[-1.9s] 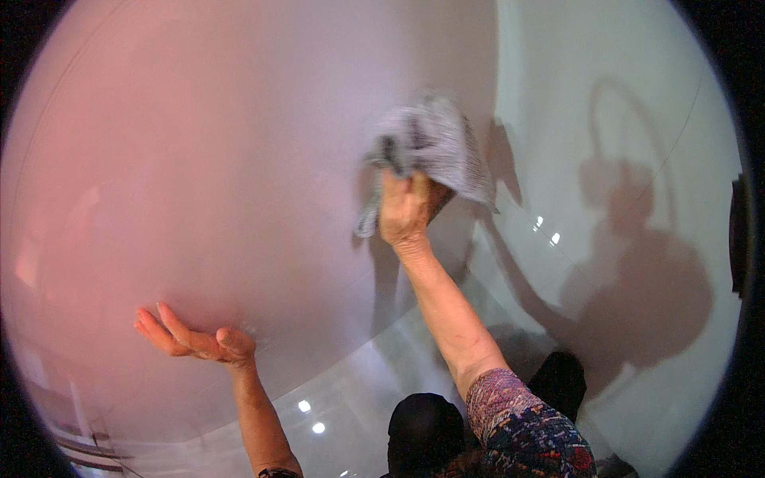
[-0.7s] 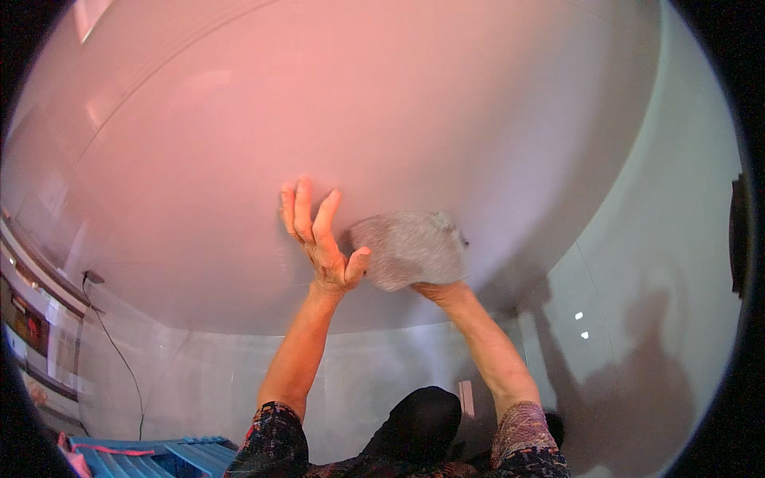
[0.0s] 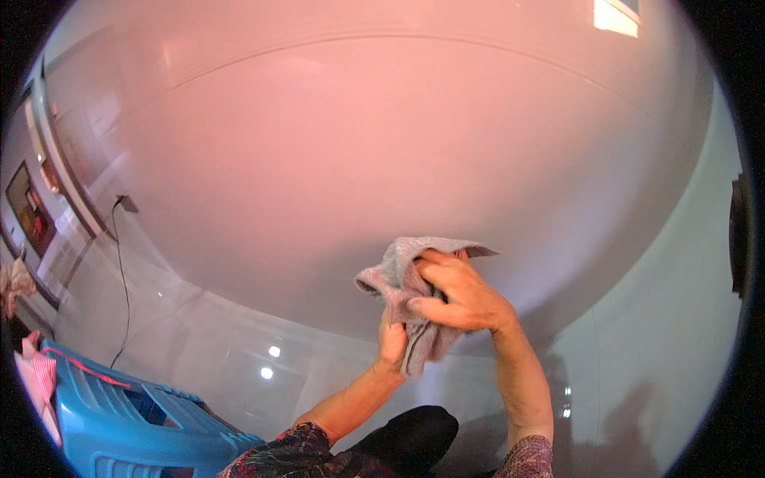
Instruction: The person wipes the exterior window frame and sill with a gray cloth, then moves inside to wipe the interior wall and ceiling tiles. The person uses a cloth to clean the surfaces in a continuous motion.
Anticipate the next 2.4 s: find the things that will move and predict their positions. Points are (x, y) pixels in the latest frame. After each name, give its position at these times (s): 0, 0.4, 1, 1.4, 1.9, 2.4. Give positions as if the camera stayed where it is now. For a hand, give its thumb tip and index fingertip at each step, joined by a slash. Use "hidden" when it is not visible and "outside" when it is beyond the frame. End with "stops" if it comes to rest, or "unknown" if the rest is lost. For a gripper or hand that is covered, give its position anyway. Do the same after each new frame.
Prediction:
gray cloth: (412, 287) (341, 308) (415, 215) (234, 135) (479, 65) (219, 115)
left hand: (392, 296)/(410, 278) (389, 312)/(355, 281) (457, 234)/(451, 187) (272, 120)/(217, 106) (527, 140)/(543, 70) (265, 109)/(212, 83)
right hand: (418, 303)/(410, 272) (425, 238)/(405, 198) (520, 196)/(546, 165) (520, 191)/(541, 165) (525, 190)/(549, 168) (530, 189)/(555, 165)

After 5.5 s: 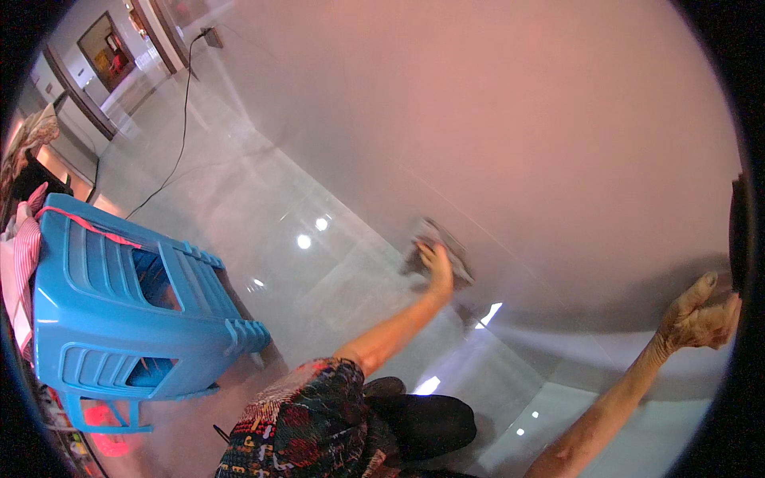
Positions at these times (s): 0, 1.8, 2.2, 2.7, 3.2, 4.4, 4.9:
gray cloth: (435, 252) (468, 280) (326, 124) (502, 160) (412, 58) (706, 193) (587, 236)
left hand: (435, 239)/(417, 242) (448, 247)/(488, 254) (331, 100)/(330, 106) (533, 243)/(549, 189) (470, 66)/(393, 18) (685, 277)/(720, 232) (587, 253)/(616, 237)

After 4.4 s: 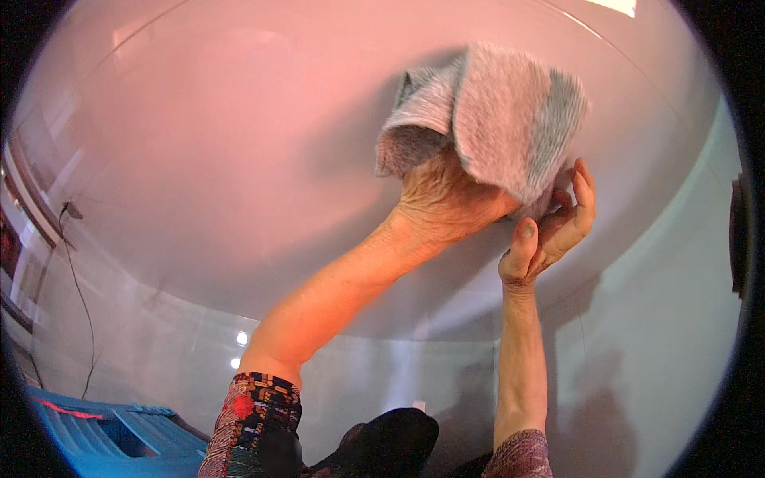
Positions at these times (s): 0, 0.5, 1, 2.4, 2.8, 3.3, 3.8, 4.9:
gray cloth: (490, 125) (419, 231) (517, 158) (444, 289) (337, 334) (270, 301) (410, 283) (275, 93)
left hand: (515, 201)/(524, 142) (430, 241)/(444, 214) (524, 219)/(545, 165) (411, 296)/(433, 290) (308, 334)/(327, 330) (259, 314)/(275, 294) (390, 296)/(406, 284) (321, 167)/(298, 83)
right hand: (528, 219)/(586, 179) (516, 346)/(534, 326) (420, 412)/(425, 402) (378, 432)/(385, 421) (327, 469)/(335, 455) (366, 455)/(370, 442) (399, 429)/(402, 419) (390, 422)/(392, 416)

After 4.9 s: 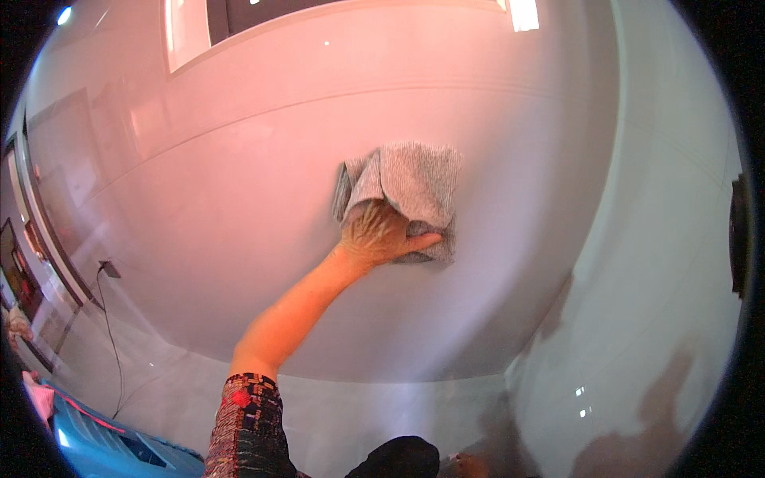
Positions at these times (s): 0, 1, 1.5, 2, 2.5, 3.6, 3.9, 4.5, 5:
gray cloth: (400, 191) (278, 27) (299, 42) (294, 81) (304, 104) (547, 100) (396, 102) outside (259, 16)
left hand: (435, 243)/(415, 184) (304, 23)/(255, 25) (356, 72)/(292, 50) (371, 124)/(308, 102) (378, 173)/(336, 112) (346, 99)/(317, 73) outside outside outside
right hand: (457, 461)/(458, 457) (553, 267)/(561, 240) (544, 89)/(558, 49) (544, 115)/(550, 76) (279, 99)/(281, 106) (550, 103)/(543, 87) (404, 110)/(384, 90) (234, 14)/outside (271, 7)/(264, 7)

